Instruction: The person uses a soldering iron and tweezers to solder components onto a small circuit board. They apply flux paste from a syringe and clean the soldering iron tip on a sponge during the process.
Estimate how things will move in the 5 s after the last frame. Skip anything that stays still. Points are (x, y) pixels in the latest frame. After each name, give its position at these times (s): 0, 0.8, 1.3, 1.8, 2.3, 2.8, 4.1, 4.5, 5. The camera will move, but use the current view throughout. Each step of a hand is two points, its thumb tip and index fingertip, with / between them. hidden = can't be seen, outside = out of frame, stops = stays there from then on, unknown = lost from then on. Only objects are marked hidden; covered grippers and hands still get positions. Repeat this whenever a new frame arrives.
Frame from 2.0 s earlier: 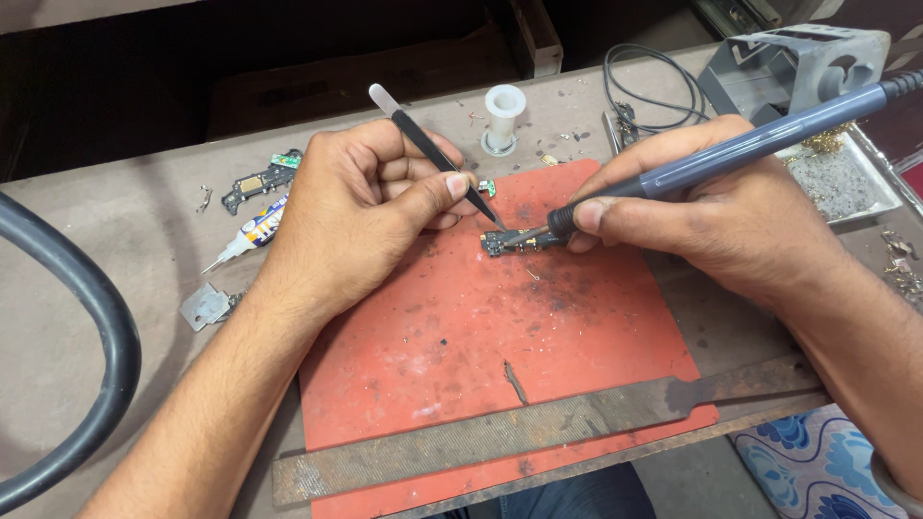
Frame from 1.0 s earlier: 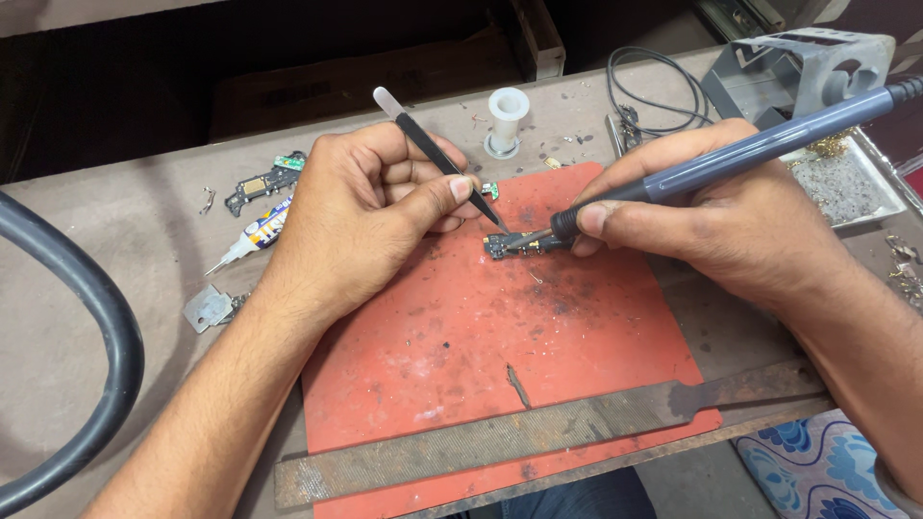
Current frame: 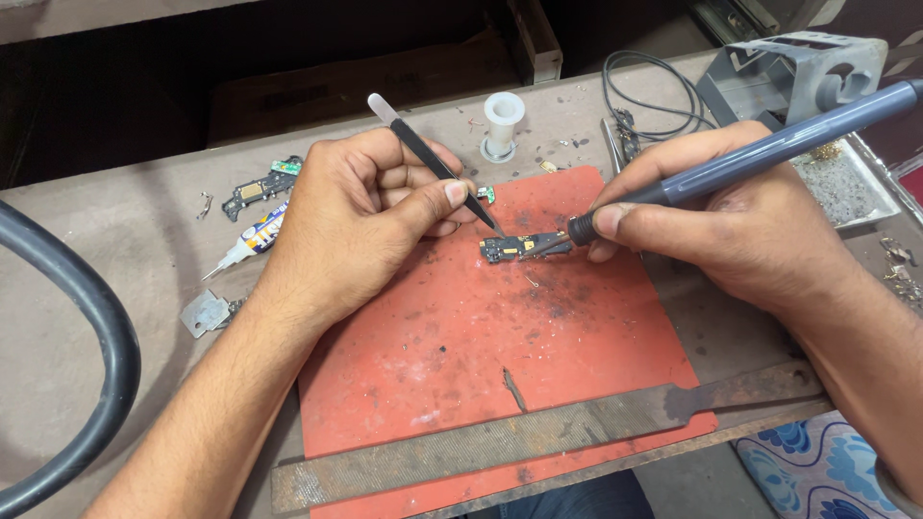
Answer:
blue-grey soldering iron: (736, 166) (737, 165) (736, 164) (752, 157) (753, 157) (756, 156) (754, 159) (753, 158) (756, 151)
right hand: (611, 221)/(597, 218) (609, 216)/(598, 215) (608, 217)/(597, 215) (626, 209)/(615, 209) stops

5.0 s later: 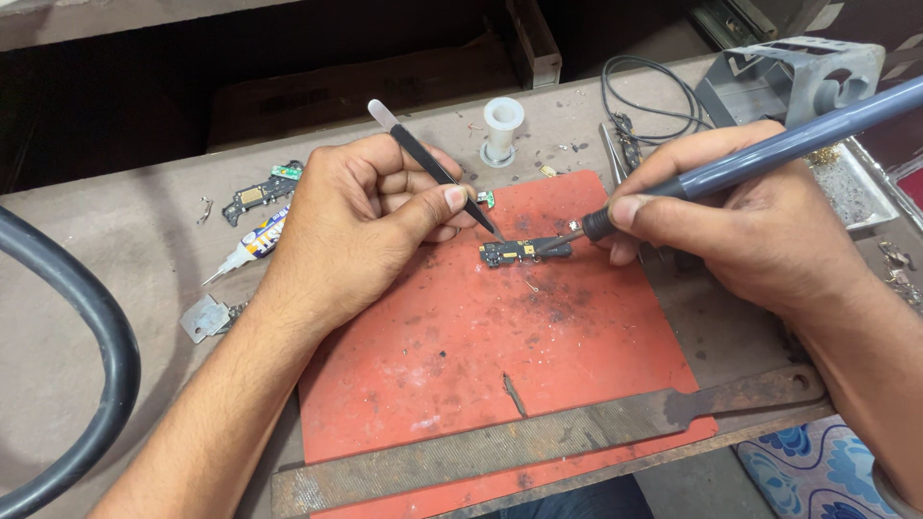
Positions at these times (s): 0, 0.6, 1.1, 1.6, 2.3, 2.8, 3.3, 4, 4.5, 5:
blue-grey soldering iron: (753, 157) (751, 163) (751, 162) (749, 163) (749, 161) (751, 164) (751, 161) (741, 165) (734, 169) (734, 169)
right hand: (628, 214)/(617, 214) (621, 217)/(614, 213) (622, 217)/(614, 215) (622, 216)/(614, 215) (622, 217)/(614, 216) (622, 220)/(614, 219) (621, 216)/(615, 216) (615, 218)/(606, 216) (609, 226)/(601, 223) (608, 229)/(601, 225)

